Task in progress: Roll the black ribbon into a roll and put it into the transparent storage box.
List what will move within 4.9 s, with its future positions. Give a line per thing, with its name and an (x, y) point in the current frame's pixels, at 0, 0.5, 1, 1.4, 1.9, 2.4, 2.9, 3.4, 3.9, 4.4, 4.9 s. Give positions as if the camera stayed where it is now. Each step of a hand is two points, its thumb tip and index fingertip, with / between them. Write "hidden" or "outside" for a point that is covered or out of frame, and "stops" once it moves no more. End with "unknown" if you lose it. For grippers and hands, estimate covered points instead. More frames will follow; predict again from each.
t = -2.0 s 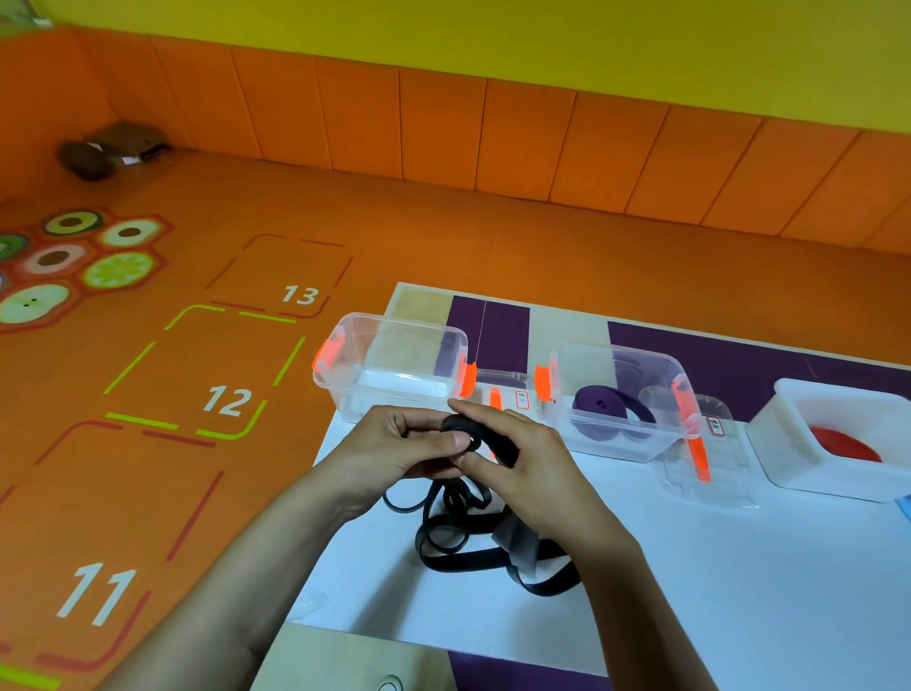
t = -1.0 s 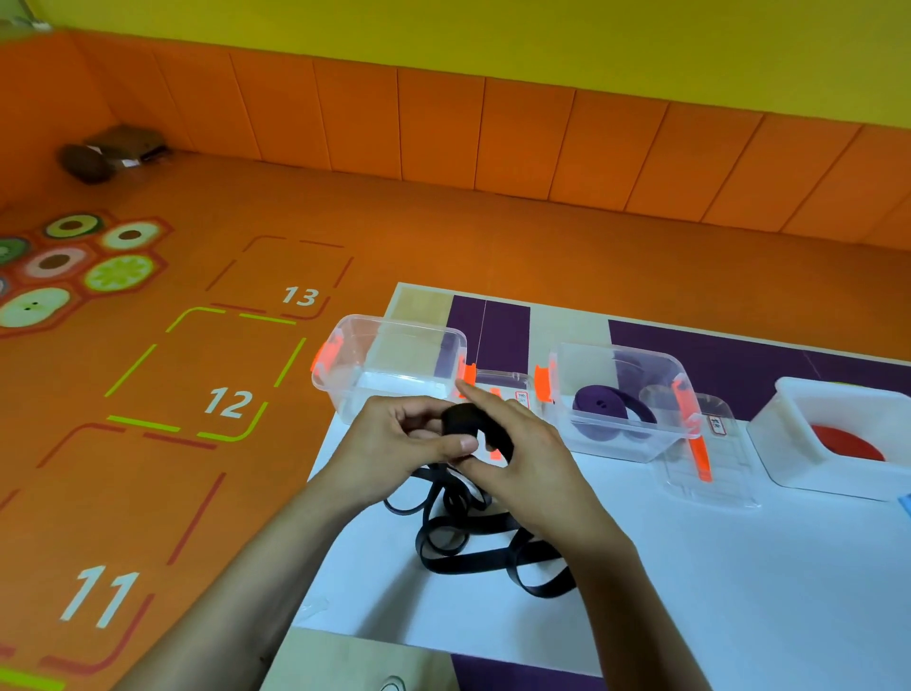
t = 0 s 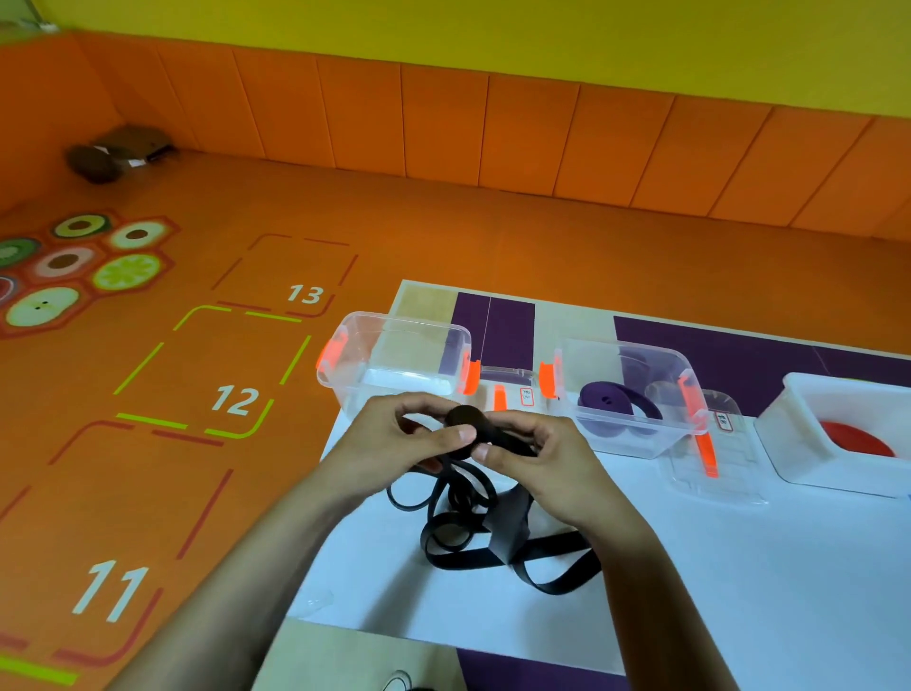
wide black ribbon: (467, 425) (482, 410) (489, 437) (492, 442) (484, 385) (490, 380) (495, 385) (488, 389) (487, 416) (497, 402) (489, 435)
left hand: (475, 434)/(471, 411) (462, 416)/(463, 393) (466, 449)/(467, 426) (468, 458)/(475, 432) (482, 412)/(471, 381) (480, 380)/(490, 353) (471, 394)/(471, 376) (465, 375)/(468, 366) (462, 402)/(463, 397) (470, 395)/(474, 382) (474, 445)/(485, 420)
right hand: (475, 448)/(466, 422) (479, 431)/(477, 400) (482, 457)/(485, 428) (478, 469)/(483, 434) (486, 417)/(487, 388) (493, 410)/(497, 384) (514, 397)/(505, 381) (499, 411)/(495, 380) (495, 430)/(494, 390) (509, 414)/(504, 390) (478, 452)/(477, 435)

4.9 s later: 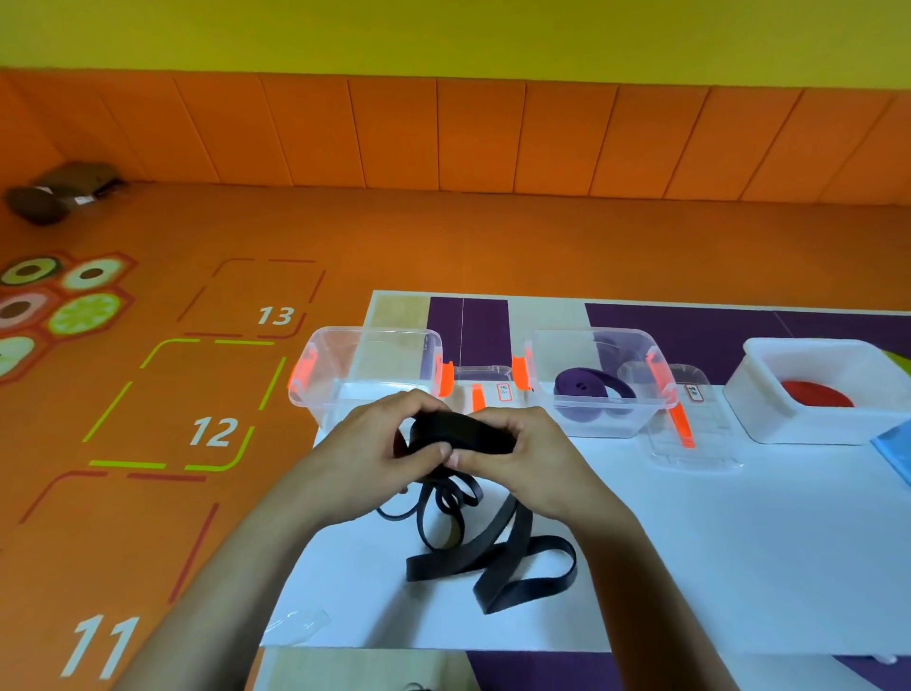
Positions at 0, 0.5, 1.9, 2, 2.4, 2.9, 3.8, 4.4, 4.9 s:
wide black ribbon: (457, 433) (447, 406) (423, 435) (424, 438) (441, 393) (440, 431) (442, 421) (465, 377) (438, 408)
left hand: (444, 445)/(452, 420) (428, 404)/(428, 392) (425, 431)/(429, 393) (424, 434)/(427, 407) (423, 402)/(416, 369) (436, 419)/(441, 404) (432, 412)/(441, 379) (430, 380)/(434, 360) (432, 388)/(432, 379)
right hand: (448, 451)/(445, 435) (470, 425)/(458, 403) (442, 437)/(437, 422) (439, 441)/(439, 426) (452, 410)/(453, 382) (439, 442)/(457, 425) (460, 428)/(455, 403) (483, 397)/(478, 382) (461, 424)/(460, 403)

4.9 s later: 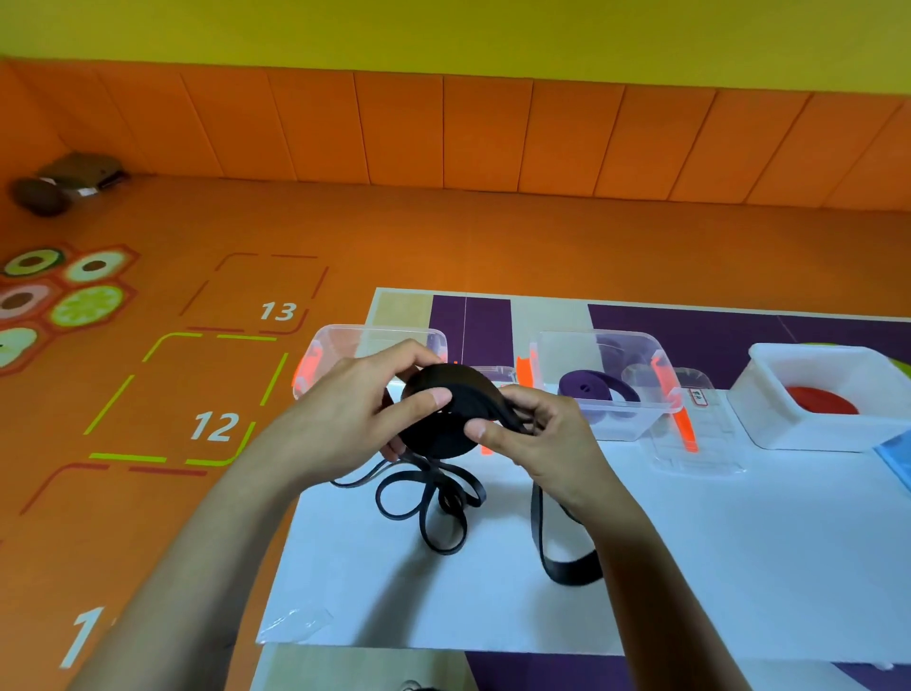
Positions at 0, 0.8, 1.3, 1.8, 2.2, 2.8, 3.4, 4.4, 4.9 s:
wide black ribbon: (448, 410) (451, 428) (465, 413) (466, 447) (474, 427) (464, 459) (454, 436) (376, 403) (380, 366)
left hand: (443, 391)/(443, 381) (437, 400)/(439, 373) (426, 389)/(426, 388) (454, 416)/(456, 405) (440, 406)/(443, 411) (458, 427)/(458, 426) (429, 424)/(434, 437) (341, 393)/(356, 390) (356, 364)/(360, 364)
right hand: (471, 427)/(470, 406) (470, 455)/(467, 439) (494, 423)/(486, 417) (494, 447)/(481, 434) (501, 427)/(489, 420) (487, 446)/(479, 432) (496, 421)/(483, 395) (386, 395)/(389, 405) (391, 360)/(394, 367)

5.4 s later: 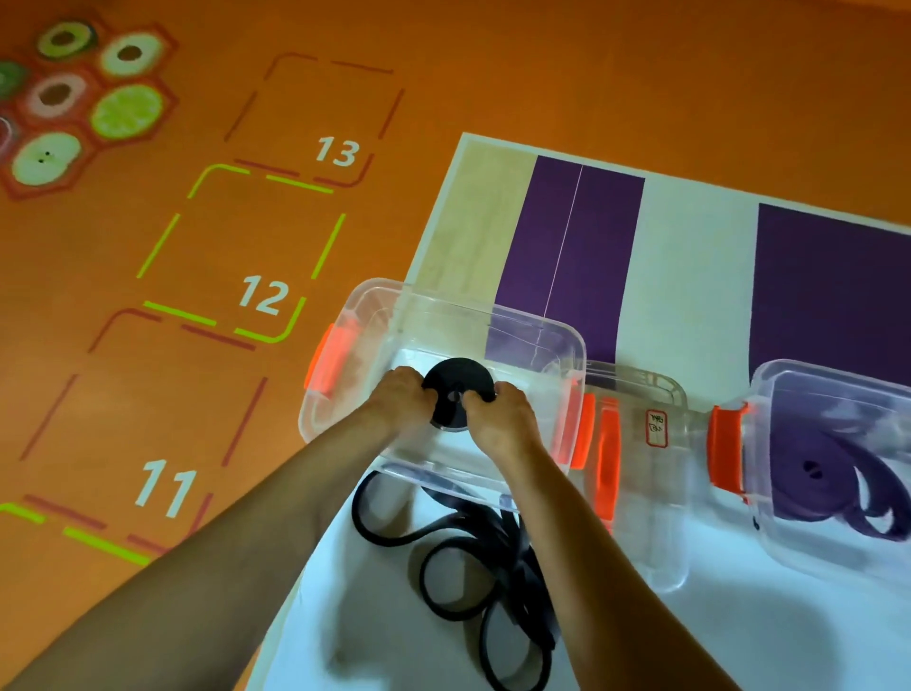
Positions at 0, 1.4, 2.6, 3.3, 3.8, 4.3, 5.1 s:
narrow black ribbon: (484, 558) (492, 527) outside (497, 658) (598, 647) outside outside
left hand: (419, 396)/(417, 409) (427, 650)/(425, 620) outside outside outside outside outside
right hand: (468, 390)/(482, 397) (503, 680)/(530, 630) unknown

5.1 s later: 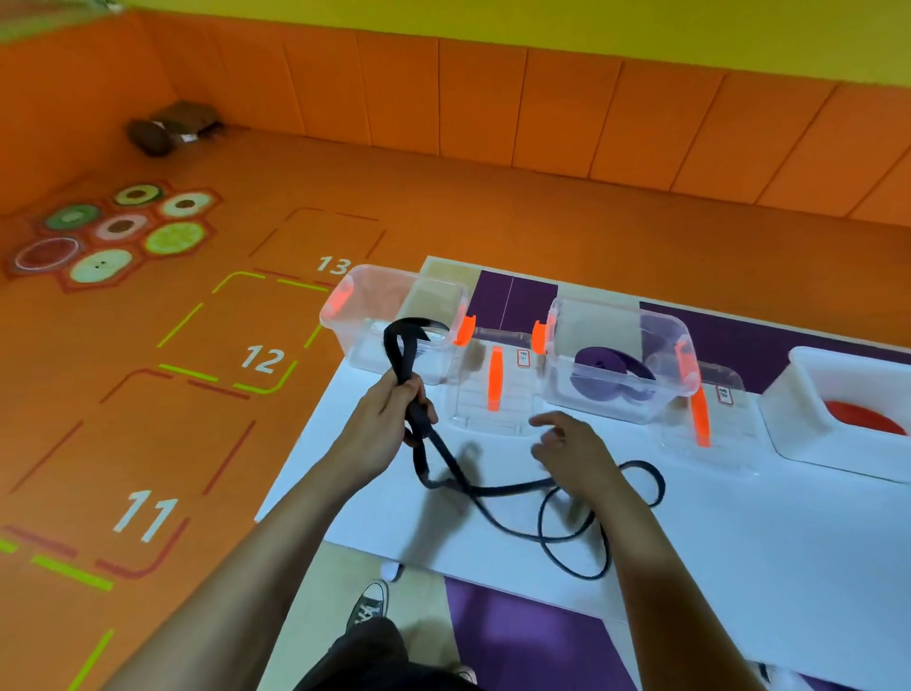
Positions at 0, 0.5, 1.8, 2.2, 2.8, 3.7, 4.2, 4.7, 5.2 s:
narrow black ribbon: (481, 493) (457, 474) (389, 413) (375, 334) (353, 304) (342, 339) (342, 340) (337, 298) (325, 325)
left hand: (408, 383)/(419, 404) (413, 398)/(435, 414) (353, 296)/(363, 287) (351, 330)/(363, 319) (335, 308)/(344, 295) (328, 340)/(338, 342) (333, 343)/(341, 347) (331, 300)/(340, 296) (330, 330)/(334, 328)
right hand: (535, 450)/(527, 429) (409, 373)/(408, 378) (370, 325)/(359, 338) (365, 332)/(372, 343) (356, 338)/(344, 290) (335, 344)/(328, 301) (334, 348)/(324, 309) (321, 321)/(343, 270) (310, 347)/(318, 284)

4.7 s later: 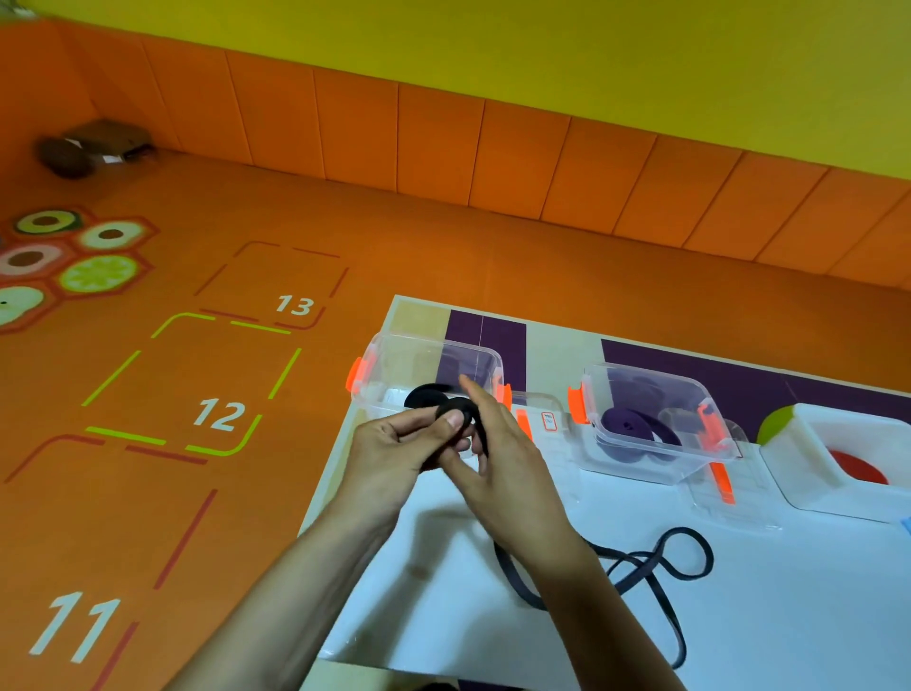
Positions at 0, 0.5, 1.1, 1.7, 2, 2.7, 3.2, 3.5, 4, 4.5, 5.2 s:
narrow black ribbon: (458, 415) (451, 449) (447, 430) (434, 428) (436, 423) (430, 406) (417, 383) (425, 393) (438, 421) (433, 395) (430, 416)
left hand: (456, 419)/(461, 412) (458, 455)/(467, 454) (442, 445)/(452, 430) (440, 439)/(447, 425) (440, 438)/(448, 421) (429, 422)/(437, 406) (416, 381)/(422, 373) (426, 386)/(430, 380) (432, 422)/(439, 414) (429, 401)/(437, 383) (428, 421)/(439, 406)
right hand: (442, 442)/(458, 380) (432, 475)/(434, 398) (482, 436)/(462, 403) (458, 456)/(438, 428) (461, 444)/(461, 422) (472, 433)/(437, 402) (445, 392)/(431, 399) (416, 418)/(421, 375) (435, 444)/(428, 381) (463, 403)/(443, 382) (471, 421)/(448, 404)

